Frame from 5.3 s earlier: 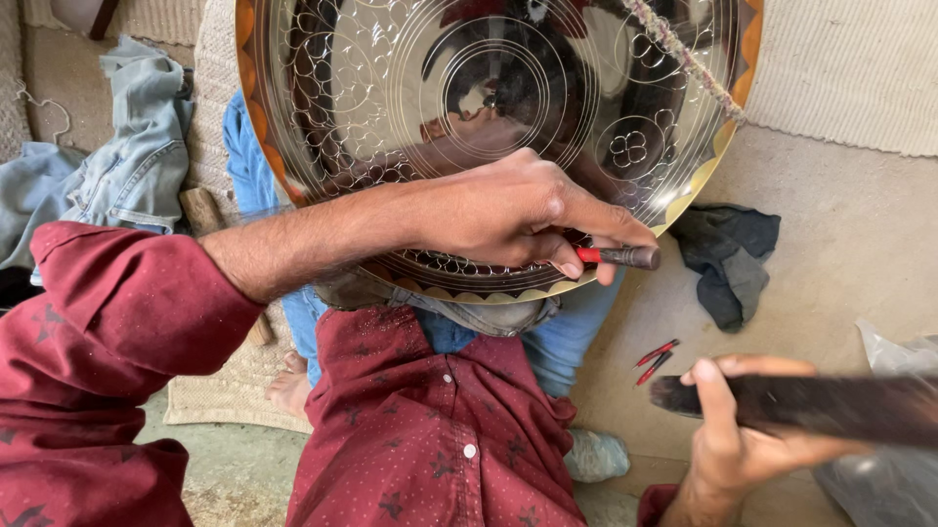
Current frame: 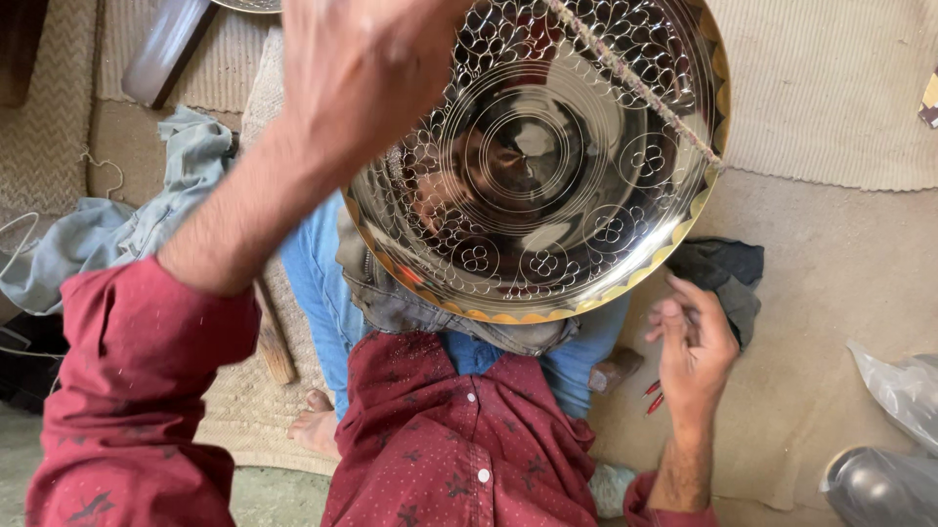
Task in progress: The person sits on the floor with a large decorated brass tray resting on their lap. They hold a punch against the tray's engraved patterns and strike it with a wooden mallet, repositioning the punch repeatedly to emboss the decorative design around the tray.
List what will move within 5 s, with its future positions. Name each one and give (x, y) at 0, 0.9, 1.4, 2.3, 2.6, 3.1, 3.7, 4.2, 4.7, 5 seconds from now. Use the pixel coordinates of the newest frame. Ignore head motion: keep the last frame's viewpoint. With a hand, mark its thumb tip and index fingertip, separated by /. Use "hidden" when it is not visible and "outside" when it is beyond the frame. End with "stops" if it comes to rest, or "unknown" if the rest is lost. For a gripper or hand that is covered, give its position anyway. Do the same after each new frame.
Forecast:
metal punch with red band: hidden (579, 207) (586, 222) (580, 218) (562, 203) (586, 258) (589, 269) (586, 249) (580, 220) (538, 194)
dark wooden mallet: hidden (786, 334) (789, 347) (690, 253) (721, 218) (713, 324) (667, 345) (773, 387) (739, 254) (661, 216)
left hand: outside (554, 232)/(608, 178) (562, 245)/(623, 198) (557, 237)/(605, 187) (547, 226)/(584, 164) (539, 262)/(622, 244) (561, 279)/(628, 274) (551, 266)/(621, 238) (549, 239)/(596, 191) (519, 212)/(544, 153)
right hand: (666, 302)/(670, 281) (713, 387)/(730, 345) (672, 367)/(761, 345) (685, 317)/(741, 247) (705, 308)/(783, 220) (649, 369)/(721, 333) (601, 364)/(680, 354) (665, 367)/(791, 380) (666, 327)/(738, 266) (704, 296)/(724, 204)

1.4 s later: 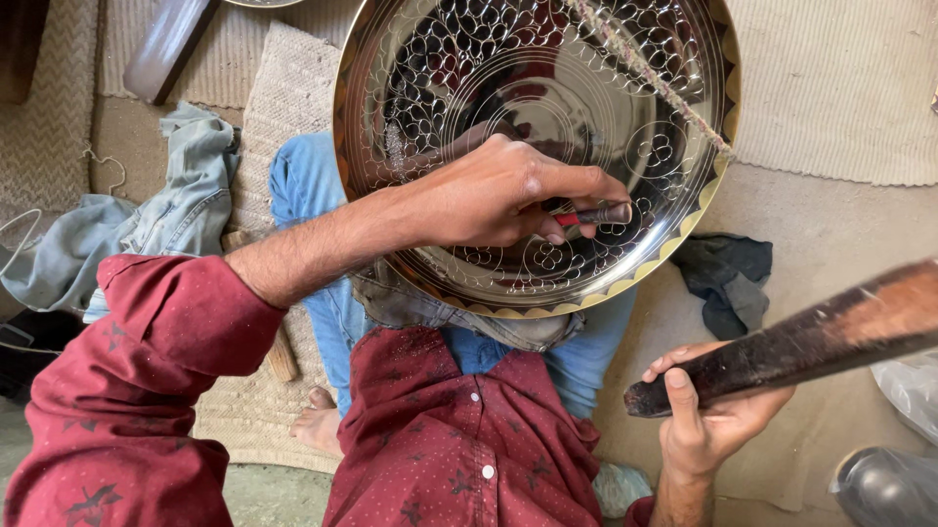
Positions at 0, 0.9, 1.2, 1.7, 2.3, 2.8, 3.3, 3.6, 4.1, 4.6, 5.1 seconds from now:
metal punch with red band: (591, 217) (585, 213) (567, 197) (591, 254) (594, 264) (591, 244) (585, 214) (543, 188) (579, 223) (576, 283) (584, 224)
dark wooden mallet: (799, 344) (697, 248) (728, 212) (721, 321) (673, 343) (782, 385) (747, 249) (667, 211) (752, 245) (665, 348) (676, 334)
left hand: (567, 240)/(629, 192) (562, 232)/(610, 180) (551, 221)/(589, 157) (543, 258)/(627, 238) (565, 274)/(634, 270) (556, 261)/(627, 232) (554, 234)/(601, 185) (523, 207)/(548, 146) (551, 241)/(600, 199) (543, 286)/(619, 282) (560, 247)/(615, 213)
right hand: (678, 365)/(770, 343) (691, 314)/(749, 242) (712, 304)/(793, 213) (655, 368)/(729, 330) (606, 363)/(686, 352) (671, 365)/(801, 378) (672, 324)/(747, 261) (711, 292)/(732, 197) (684, 326)/(745, 256) (609, 370)/(682, 354) (623, 356)/(704, 338)

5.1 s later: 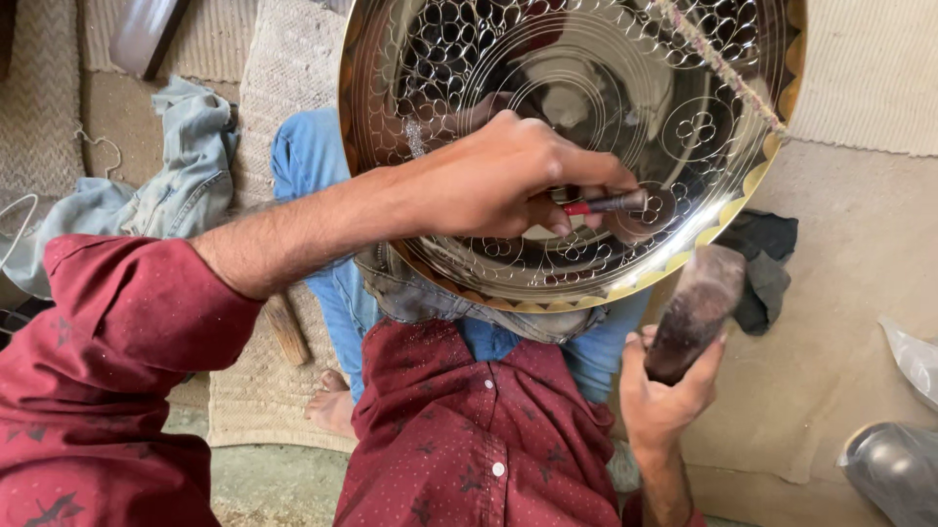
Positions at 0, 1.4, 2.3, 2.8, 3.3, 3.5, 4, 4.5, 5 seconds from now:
metal punch with red band: (604, 205) (532, 165) (588, 256) (595, 253) (581, 212) (582, 220) (540, 178) (491, 189) (555, 199)
dark wooden mallet: (692, 315) (743, 157) (671, 301) (676, 329) (798, 307) (691, 278) (710, 194) (628, 181) (739, 195)
left hand: (578, 229)/(638, 194) (520, 189)/(536, 134) (555, 262)/(634, 240) (569, 263)/(617, 255) (543, 227)/(615, 180) (545, 234)/(617, 196) (512, 201)/(551, 148) (500, 204)/(487, 145) (531, 221)/(574, 170)
right hand: (637, 336)/(722, 319) (777, 259)/(813, 194) (643, 349)/(729, 305) (610, 354)/(693, 333) (686, 333)/(839, 316) (673, 327)/(758, 281) (710, 283)/(758, 188) (744, 244)/(712, 124) (708, 305)/(754, 197)

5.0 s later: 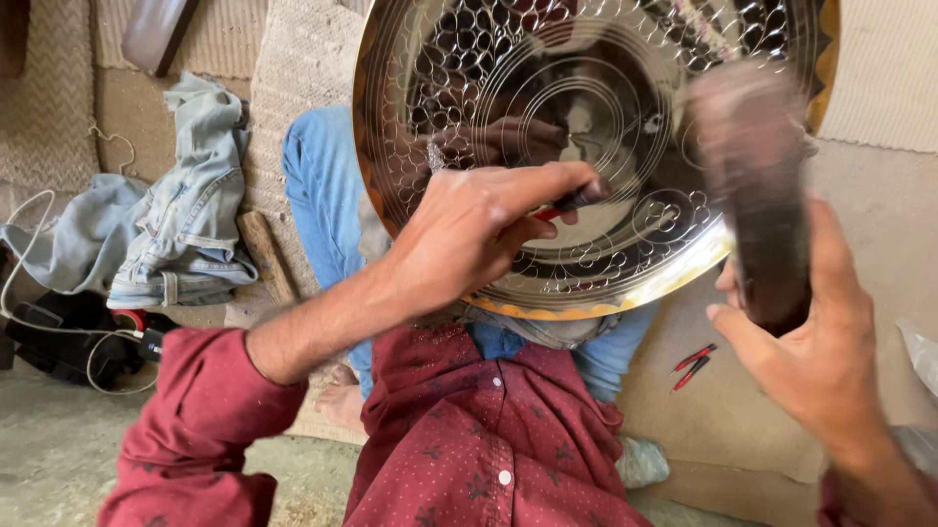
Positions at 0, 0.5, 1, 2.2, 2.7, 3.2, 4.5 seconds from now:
metal punch with red band: (569, 202) (586, 256) (567, 309) (523, 184) (514, 197) (565, 216) (581, 294)
dark wooden mallet: (758, 198) (667, 307) (661, 385) (703, 272) (649, 216) (718, 239) (741, 399)
left hand: (543, 223)/(589, 173) (539, 257)/(620, 235) (537, 312)/(603, 337) (512, 212)/(524, 150) (516, 219)/(518, 163) (533, 243)/(584, 184) (544, 301)/(618, 303)
right hand: (722, 309)/(773, 201) (642, 357)/(717, 311) (624, 348)/(664, 354) (687, 318)/(748, 284) (731, 285)/(751, 185) (704, 329)/(759, 232) (630, 377)/(728, 378)

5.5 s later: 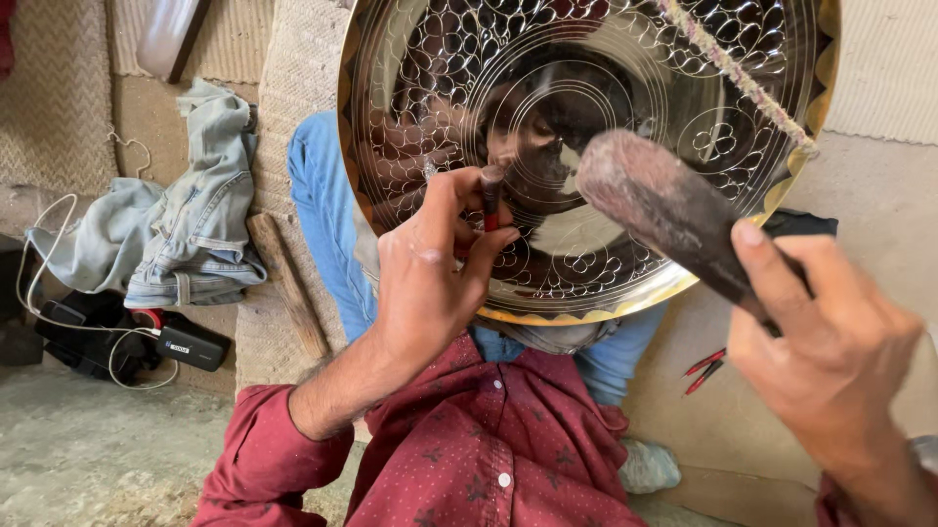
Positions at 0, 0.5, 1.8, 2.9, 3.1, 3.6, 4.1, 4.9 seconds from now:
metal punch with red band: (491, 199) (496, 202) (589, 288) (576, 244) (545, 213) (488, 212) (517, 216) (582, 255)
dark wooden mallet: (689, 222) (669, 153) (649, 346) (684, 271) (668, 252) (724, 126) (655, 202) (687, 286)
left hand: (507, 229)/(480, 172) (509, 235)/(487, 180) (550, 305)/(608, 303) (534, 255)/(597, 219) (524, 241)/(551, 186) (514, 236)/(478, 191) (527, 241)/(509, 197) (554, 275)/(616, 235)
right hand: (762, 291)/(756, 224) (768, 272)/(709, 152) (618, 384)/(684, 353) (694, 338)/(743, 264) (727, 326)/(724, 239) (796, 238)/(841, 106) (777, 280)/(701, 159) (705, 349)/(770, 263)

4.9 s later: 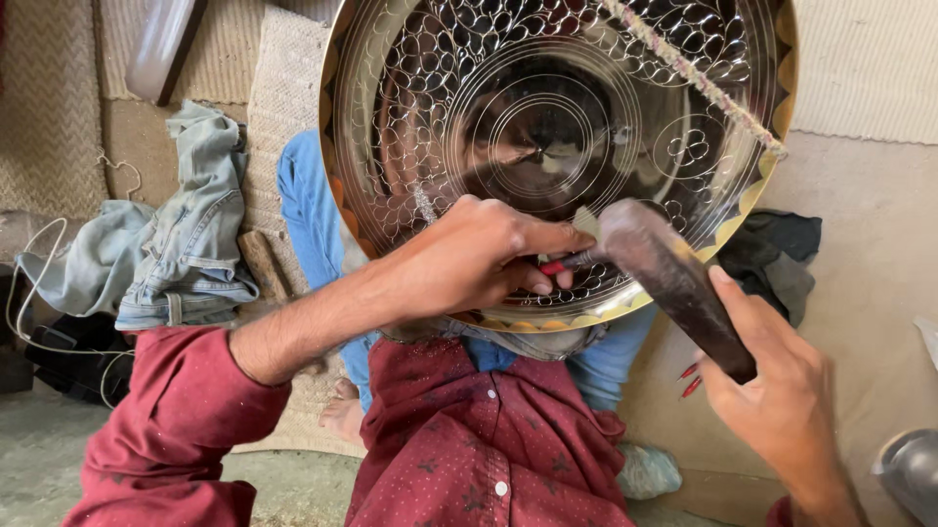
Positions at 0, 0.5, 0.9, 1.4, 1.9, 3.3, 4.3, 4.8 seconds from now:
metal punch with red band: (572, 262) (583, 241) (590, 271) (585, 295) (577, 239) (569, 225) (598, 299) (571, 221)
dark wooden mallet: (677, 288) (714, 326) (719, 348) (651, 340) (722, 272) (685, 228) (681, 346) (746, 231)
left hand: (545, 282)/(603, 241) (569, 265)/(620, 241) (565, 285)/(639, 256) (549, 304)/(634, 295) (547, 252)/(602, 213) (552, 257)/(573, 201) (562, 300)/(643, 304) (545, 234)/(588, 192)
right hand: (698, 351)/(757, 263) (636, 360)/(698, 331) (624, 364)/(676, 350) (641, 373)/(687, 358) (683, 344)/(754, 277) (737, 318)/(743, 207) (654, 369)/(721, 364) (706, 319)/(775, 227)

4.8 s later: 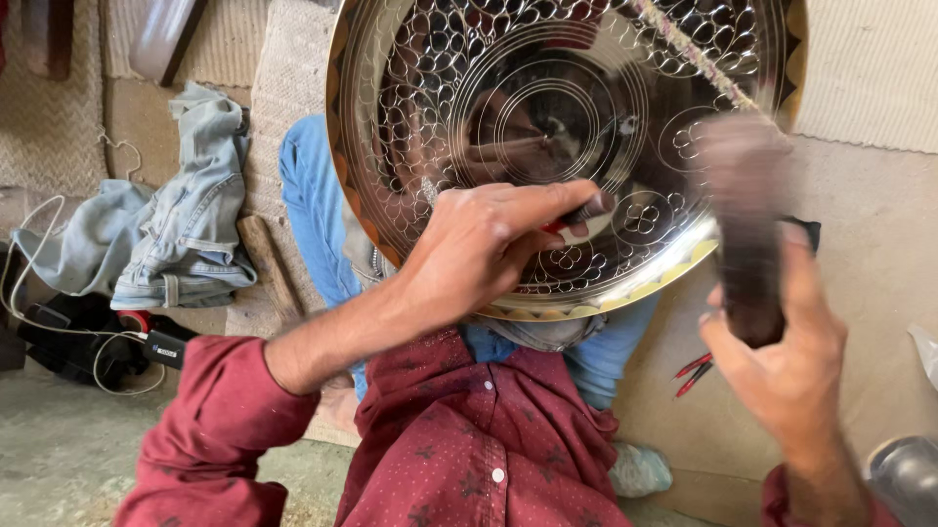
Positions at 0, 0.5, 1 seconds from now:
metal punch with red band: (573, 215) (512, 199) (510, 185)
dark wooden mallet: (746, 231) (651, 174) (691, 205)
left hand: (547, 228)/(590, 186) (514, 228)/(509, 172) (538, 216)/(519, 164)
right hand: (703, 319)/(775, 227) (746, 258)/(705, 138) (714, 279)/(770, 196)

